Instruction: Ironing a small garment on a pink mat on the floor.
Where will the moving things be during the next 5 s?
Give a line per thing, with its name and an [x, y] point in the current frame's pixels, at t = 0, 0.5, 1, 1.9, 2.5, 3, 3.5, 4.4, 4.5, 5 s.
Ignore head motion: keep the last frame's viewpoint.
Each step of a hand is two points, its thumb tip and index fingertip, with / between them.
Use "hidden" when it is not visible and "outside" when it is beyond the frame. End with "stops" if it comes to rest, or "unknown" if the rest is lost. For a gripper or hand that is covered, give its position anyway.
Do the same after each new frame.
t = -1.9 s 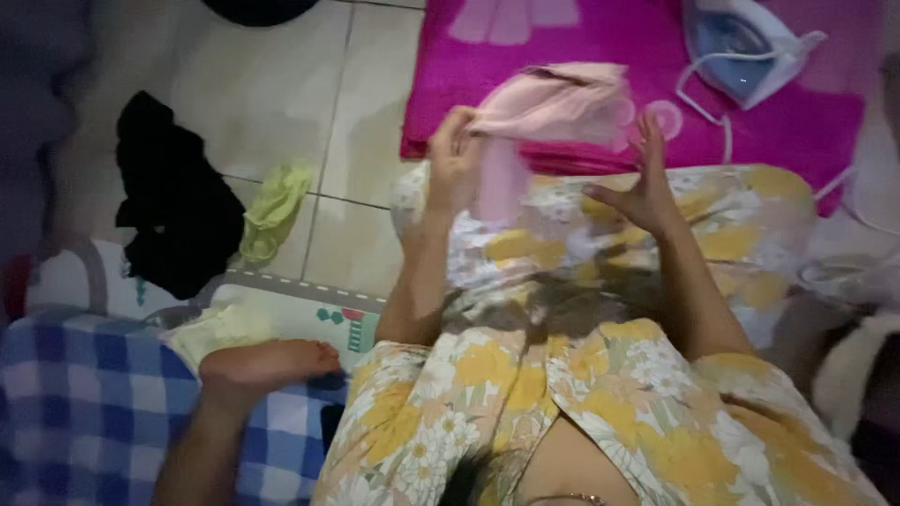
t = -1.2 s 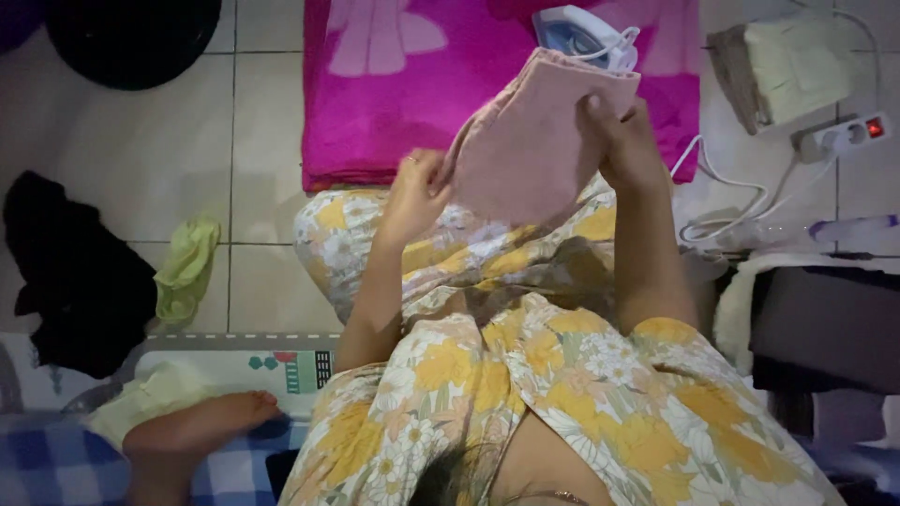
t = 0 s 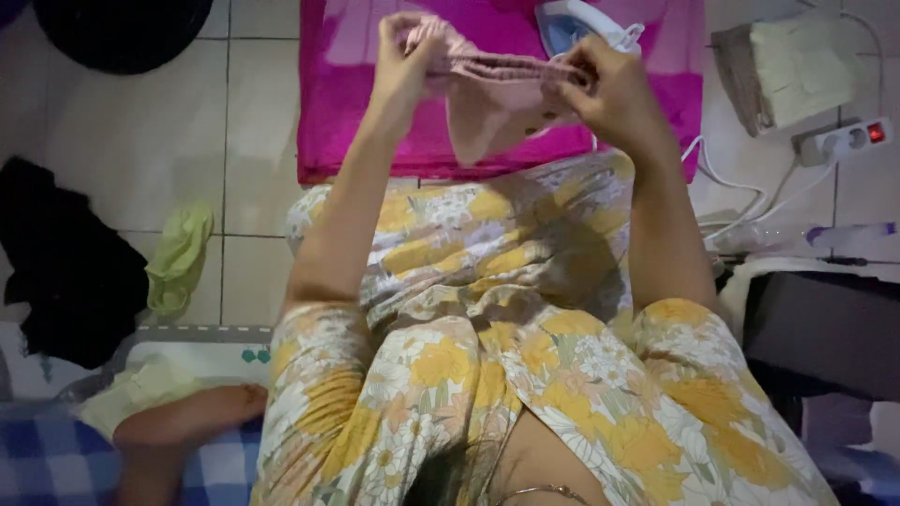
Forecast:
small pale pink shorts with buttons: [495, 91] [499, 32] [457, 100] [448, 91] [497, 117] [506, 79] [445, 114] [468, 114] [469, 112] [477, 114]
left hand: [443, 32]/[427, 18] [415, 14]/outside [414, 139]/[389, 136] [436, 115]/[441, 115] [402, 93]/[399, 65] [454, 98]/[456, 71] [397, 130]/[386, 127] [427, 152]/[394, 143] [425, 146]/[402, 141] [425, 129]/[401, 128]
right hand: [552, 86]/[568, 68] [486, 104]/[493, 85] [503, 137]/[498, 123] [457, 163]/[462, 100] [510, 62]/[508, 47] unknown

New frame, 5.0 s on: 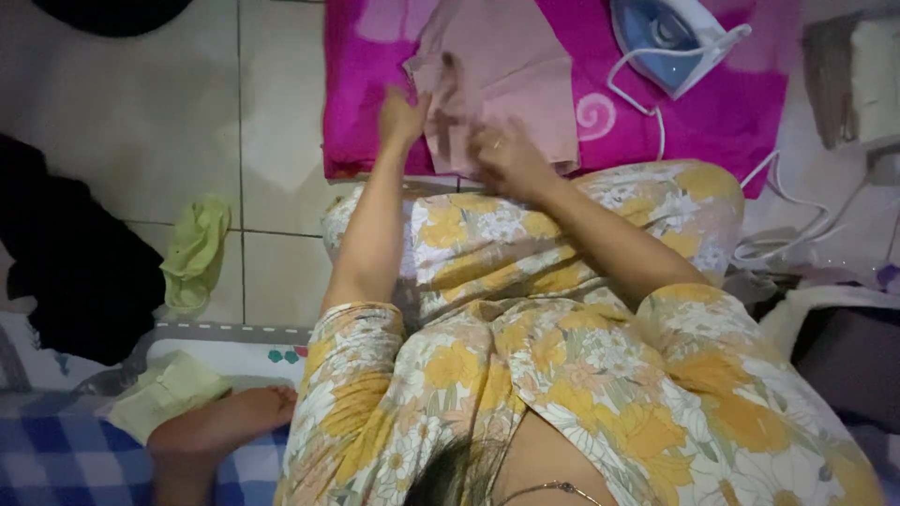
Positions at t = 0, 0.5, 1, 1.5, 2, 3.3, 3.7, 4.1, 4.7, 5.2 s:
small pale pink shorts with buttons: [495, 84] [491, 94] [491, 95] [482, 86] [485, 87] [476, 101] [473, 98] [477, 102] [473, 109] [469, 100]
blue and white corded iron: [667, 42] [667, 42] [667, 42] [638, 49] [614, 55] [526, 88] [544, 81] [551, 78] [521, 85] [515, 82]
left hand: [433, 96]/[405, 93] [458, 129]/[428, 115] [450, 135]/[428, 106] [439, 118]/[409, 101] [443, 106]/[429, 105] [437, 145]/[431, 149] [442, 136]/[424, 140] [427, 94]/[393, 85] [435, 110]/[397, 83] [422, 95]/[417, 87]
right hand: [484, 169]/[481, 154] [555, 135]/[580, 125] [548, 143]/[586, 114] unknown

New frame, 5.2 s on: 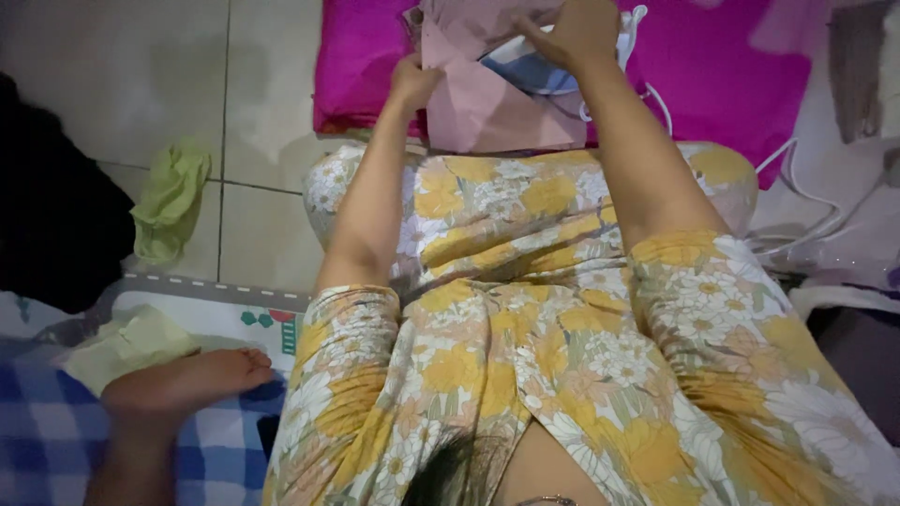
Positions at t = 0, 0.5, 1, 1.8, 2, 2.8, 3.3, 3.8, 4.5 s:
small pale pink shorts with buttons: [492, 82] [490, 72] [497, 88] [505, 78] [497, 83] [505, 70] stops
blue and white corded iron: [555, 56] [560, 54] [537, 62] [597, 64] [566, 79] [589, 103] [577, 64] [602, 69] [606, 70]
left hand: [444, 72]/[440, 63] [449, 93]/[442, 94] [459, 112]/[455, 92] [458, 106]/[453, 86] [457, 105]/[452, 71] [464, 99]/[454, 63] [455, 100]/[443, 49] [437, 43]/[414, 37] [431, 30]/[425, 40]
right hand: [511, 32]/[541, 21] [518, 38]/[535, 24] [492, 55]/[518, 33] [559, 51]/[610, 31] [516, 75]/[553, 41] [536, 112]/[588, 88] [533, 78]/[582, 43] [562, 85]/[615, 58] [565, 93]/[615, 57]

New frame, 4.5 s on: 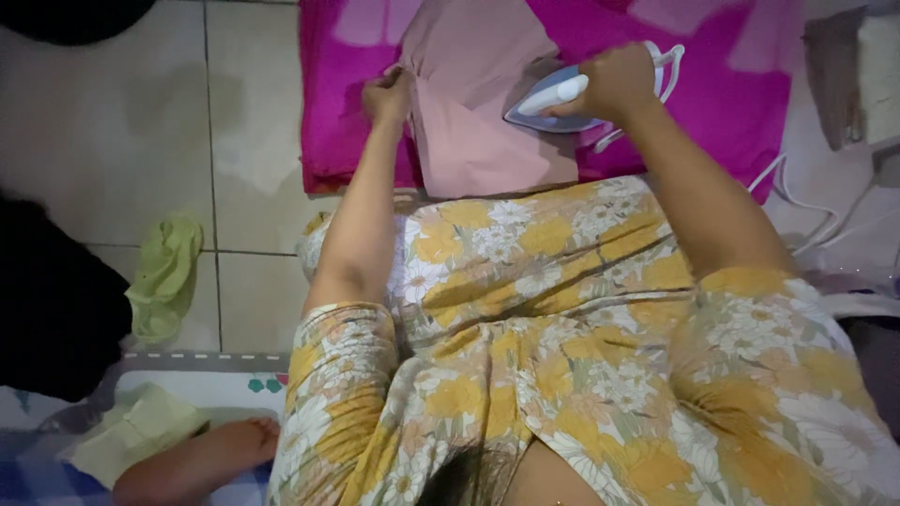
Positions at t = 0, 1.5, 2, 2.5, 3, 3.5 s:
small pale pink shorts with buttons: [485, 101] [471, 116] [477, 108] [474, 102] [474, 110] [479, 119]
blue and white corded iron: [584, 94] [522, 60] [520, 54] [525, 56] [530, 59] [494, 68]
left hand: [407, 69]/[402, 78] [375, 82]/[376, 86] [420, 95]/[387, 78] [431, 124]/[381, 77] [421, 108]/[394, 99] [417, 116]/[384, 100]
right hand: [547, 120]/[591, 80] [502, 90]/[512, 43] [507, 71]/[525, 25] unknown

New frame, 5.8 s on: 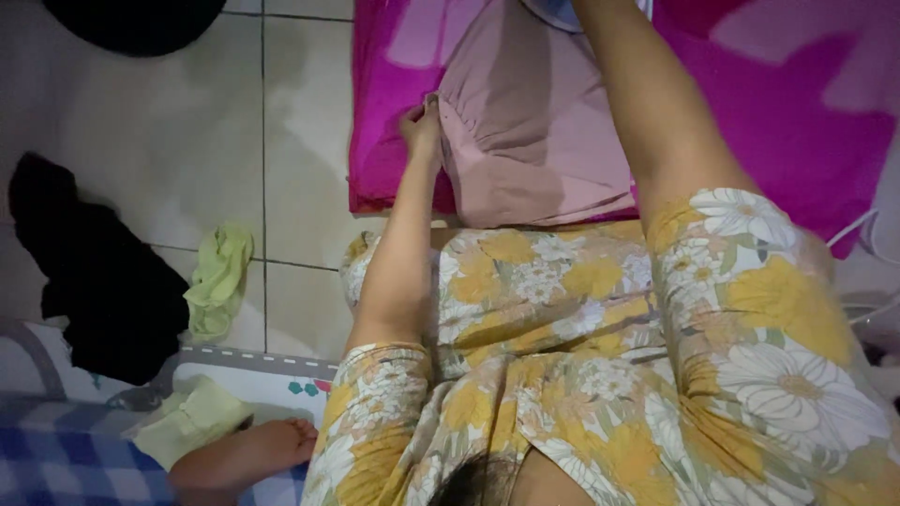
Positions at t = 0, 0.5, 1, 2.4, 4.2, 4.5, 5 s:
small pale pink shorts with buttons: [532, 119] [535, 115] [542, 124] [542, 132] [539, 143] [554, 154] [559, 155]
left hand: [432, 99]/[425, 105] [445, 99]/[437, 102] [460, 126]/[446, 112] [461, 123]/[460, 128] [457, 122]/[453, 122] [447, 116]/[444, 120] [459, 117]/[447, 110]

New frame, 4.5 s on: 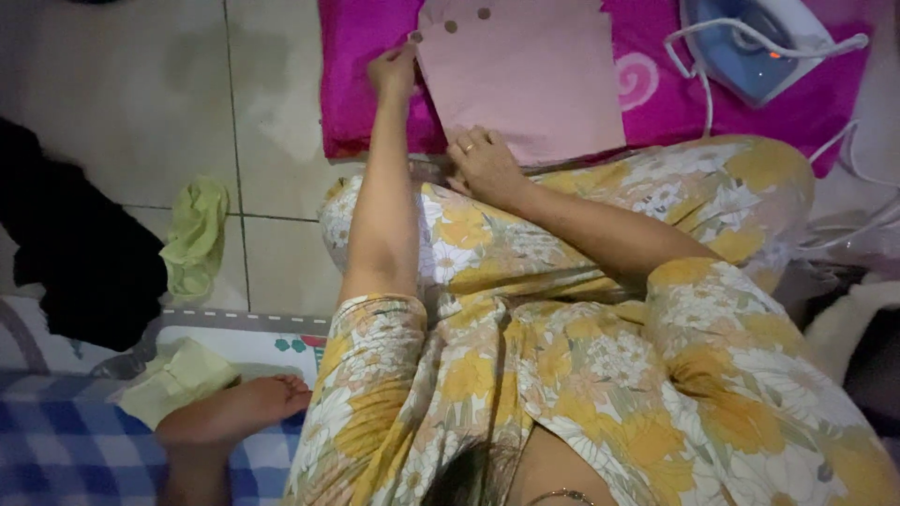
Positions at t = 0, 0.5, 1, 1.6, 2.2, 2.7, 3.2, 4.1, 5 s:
small pale pink shorts with buttons: [520, 73] [524, 73] [522, 72] [520, 68] [514, 69] [505, 61] [504, 66] [511, 70] [493, 62]
left hand: [410, 42]/[409, 48] [422, 40]/[410, 34] [412, 34]/[411, 25] [409, 46]/[414, 18] [405, 42]/[403, 33] [446, 100]/[436, 41] [474, 137]/[447, 44] [464, 66]/[405, 31] [446, 99]/[409, 74]
right hand: [449, 176]/[450, 144] [451, 160]/[464, 129] [468, 138]/[478, 114] [462, 142]/[479, 99] [457, 138]/[468, 105] outside unknown

